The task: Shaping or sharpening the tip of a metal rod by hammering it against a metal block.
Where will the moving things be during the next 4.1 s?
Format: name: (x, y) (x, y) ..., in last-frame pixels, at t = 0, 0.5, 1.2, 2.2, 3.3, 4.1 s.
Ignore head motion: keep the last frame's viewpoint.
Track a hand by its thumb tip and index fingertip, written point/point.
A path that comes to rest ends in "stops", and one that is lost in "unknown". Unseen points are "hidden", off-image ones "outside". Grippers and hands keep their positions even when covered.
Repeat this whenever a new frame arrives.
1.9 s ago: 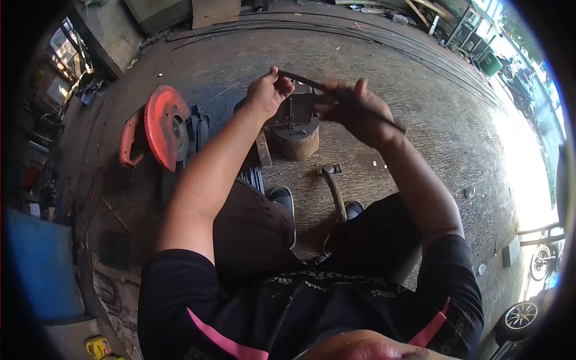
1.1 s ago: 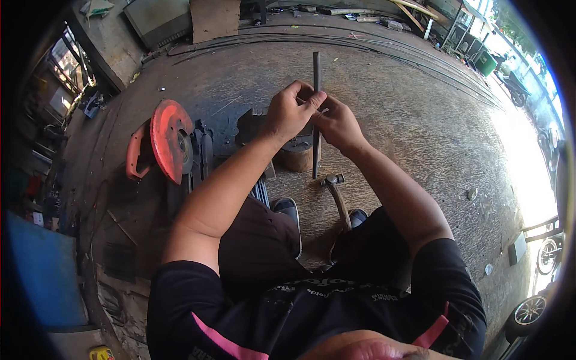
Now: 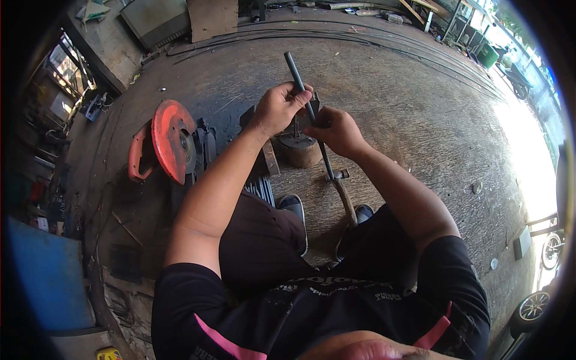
dark metal rod: (311, 115) (297, 114) (298, 126) (296, 149) (268, 116) (268, 115)
ball-peen hammer with wooden handle: (344, 195) (344, 195) (344, 195) (339, 195) (342, 109) (333, 73)
left hand: (309, 94)/(310, 94) (295, 86)/(299, 87) (294, 92)/(299, 105) (304, 148)/(294, 156) (287, 105)/(277, 116) (288, 106)/(277, 116)
right hand: (307, 133)/(318, 125) (302, 136)/(303, 134) (301, 134)/(303, 134) (331, 186)/(335, 188) (318, 88)/(322, 92) (318, 42)/(323, 48)

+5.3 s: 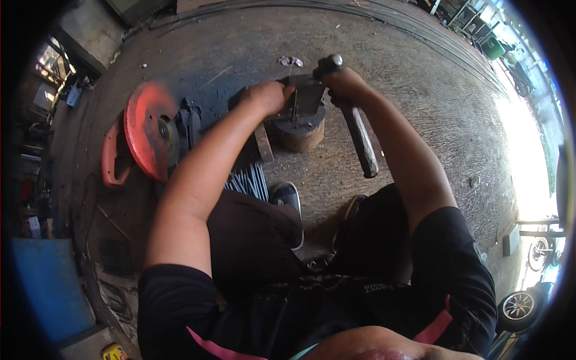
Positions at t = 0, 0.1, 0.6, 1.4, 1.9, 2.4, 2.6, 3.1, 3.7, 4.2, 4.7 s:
dark metal rod: (266, 95) (265, 97) (266, 97) (265, 96) (261, 96) (259, 96) (262, 93) (251, 96) (262, 94) stops
ball-peen hammer with wooden handle: (347, 109) (357, 98) (352, 107) (366, 51) (363, 58) (358, 64) (345, 80) (350, 61) (350, 80) (351, 62) (358, 47)
left hand: (294, 88)/(279, 98) (288, 90)/(273, 100) (291, 84)/(277, 95) (289, 86)/(274, 97) (285, 86)/(270, 96) (283, 88)/(268, 96) (286, 86)/(272, 95) (280, 87)/(265, 94) (289, 87)/(274, 95) (286, 87)/(270, 97) (285, 85)/(270, 94)
right hand: (330, 67)/(340, 71) (328, 64)/(331, 73) (322, 68)/(328, 76) (365, 3)/(365, 12) (348, 8)/(346, 17) (348, 9)/(342, 20) (326, 46)/(332, 52) (336, 18)/(337, 26) (336, 42)/(336, 51) (340, 21)/(340, 33) outside/(352, 13)

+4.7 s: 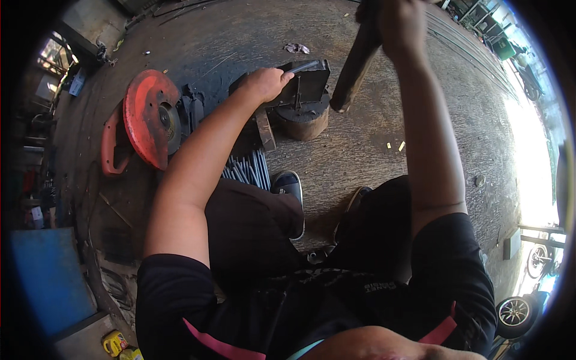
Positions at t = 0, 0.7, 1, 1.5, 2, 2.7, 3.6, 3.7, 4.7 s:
dark metal rod: (265, 83) (254, 82) (257, 84) (252, 83) (258, 86) (259, 87) (258, 88) (259, 84) (255, 75)
ball-peen hammer with wooden handle: (367, 38) (365, 54) (352, 90) (354, 103) (368, 68) (357, 93) (356, 105) (359, 99) (346, 104)
left hand: (291, 74)/(276, 83) (287, 78)/(273, 79) (289, 76)/(275, 76) (280, 73)/(270, 73) (279, 74)/(271, 77) (285, 73)/(279, 75) (285, 72)/(280, 72) (283, 72)/(278, 72) (280, 70)/(282, 69)
right hand: outside/(362, 2) (351, 10)/(345, 14) (329, 50)/(333, 59) (329, 67)/(335, 74) (351, 23)/(351, 29) (326, 55)/(333, 67) (323, 58)/(329, 62) (322, 58)/(328, 62) (322, 67)/(327, 62)

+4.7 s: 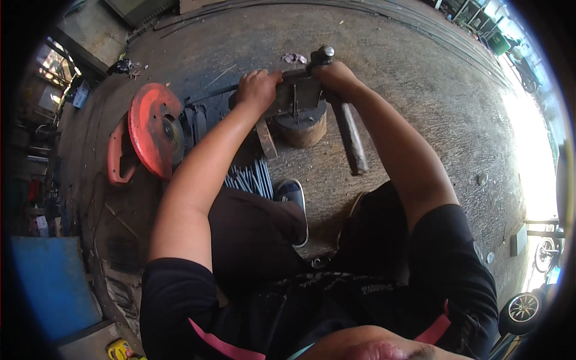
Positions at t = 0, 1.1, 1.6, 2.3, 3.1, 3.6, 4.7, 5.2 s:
dark metal rod: (250, 85) (247, 87) (249, 89) (248, 84) (246, 88) (243, 90) (268, 118) (259, 100)
ball-peen hammer with wooden handle: (341, 108) (344, 82) (351, 55) (340, 106) (348, 89) (347, 100) (355, 102) (344, 100)
left hand: (275, 79)/(276, 78) (273, 79)/(273, 79) (272, 79)/(270, 80) (272, 78)/(272, 77) (271, 80)/(270, 80) (268, 81)/(267, 81) (290, 91)/(283, 101) (281, 81)/(275, 94)
right hand: (315, 74)/(320, 68) (317, 43)/(321, 47) outside/(331, 11) (312, 71)/(319, 71) (320, 53)/(323, 58) (314, 70)/(320, 78) (326, 73)/(329, 79) (308, 70)/(320, 75)

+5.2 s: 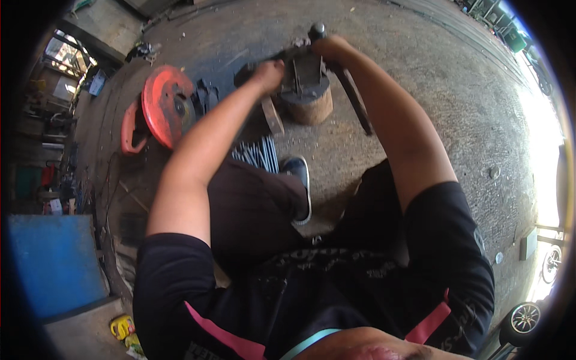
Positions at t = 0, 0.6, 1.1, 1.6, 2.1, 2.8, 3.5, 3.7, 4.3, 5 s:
dark metal rod: (263, 79) (255, 77) (249, 85) (264, 69) (261, 73) (264, 71) stops
ball-peen hammer with wooden handle: (344, 77) (317, 85) (333, 86) (345, 67) (345, 65) (335, 68) (339, 72) (343, 58) (344, 40) (335, 16)
left hand: (284, 60)/(279, 73) (269, 58)/(264, 69) (266, 65)/(260, 77) (283, 56)/(279, 61) (280, 62)/(275, 65) (286, 63)/(280, 63) stops
right hand: (308, 50)/(320, 54) (296, 73)/(303, 74) (301, 60)/(308, 65) (309, 43)/(317, 50) (314, 39)/(319, 46) (305, 38)/(312, 48) (305, 38)/(313, 36) (306, 20)/(321, 26) outside/(322, 9) outside

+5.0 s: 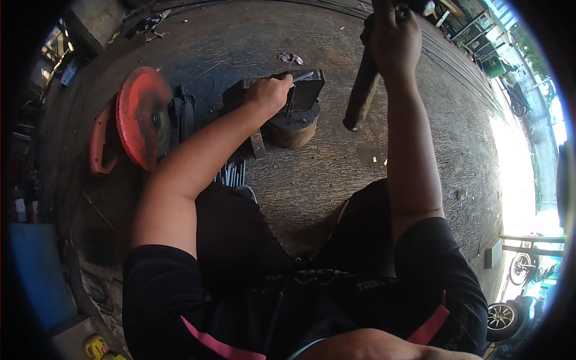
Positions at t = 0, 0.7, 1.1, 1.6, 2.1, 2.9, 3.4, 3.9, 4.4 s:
dark metal rod: (267, 94) (270, 93) (266, 95) (267, 92) (268, 91) (273, 94) (273, 93) (271, 96) (259, 109)
ball-peen hammer with wooden handle: (372, 58) (354, 91) (370, 60) (379, 62) (369, 79) (354, 98) (354, 86) (366, 65) (383, 74)
left hand: (292, 85)/(285, 84) (295, 84)/(288, 83) (289, 85)/(283, 85) (294, 83)/(284, 82) (293, 83)/(285, 84) (296, 80)/(285, 84) (297, 80)/(288, 84) (292, 77)/(284, 85) (285, 80)/(280, 98)
right hand: outside/(373, 18) (334, 50)/(342, 60) (372, 9)/(371, 27) (371, 5)/(370, 26) (352, 25)/(355, 37) (330, 50)/(339, 60) (336, 37)/(345, 44) (354, 21)/(353, 32) (364, 23)/(366, 26)

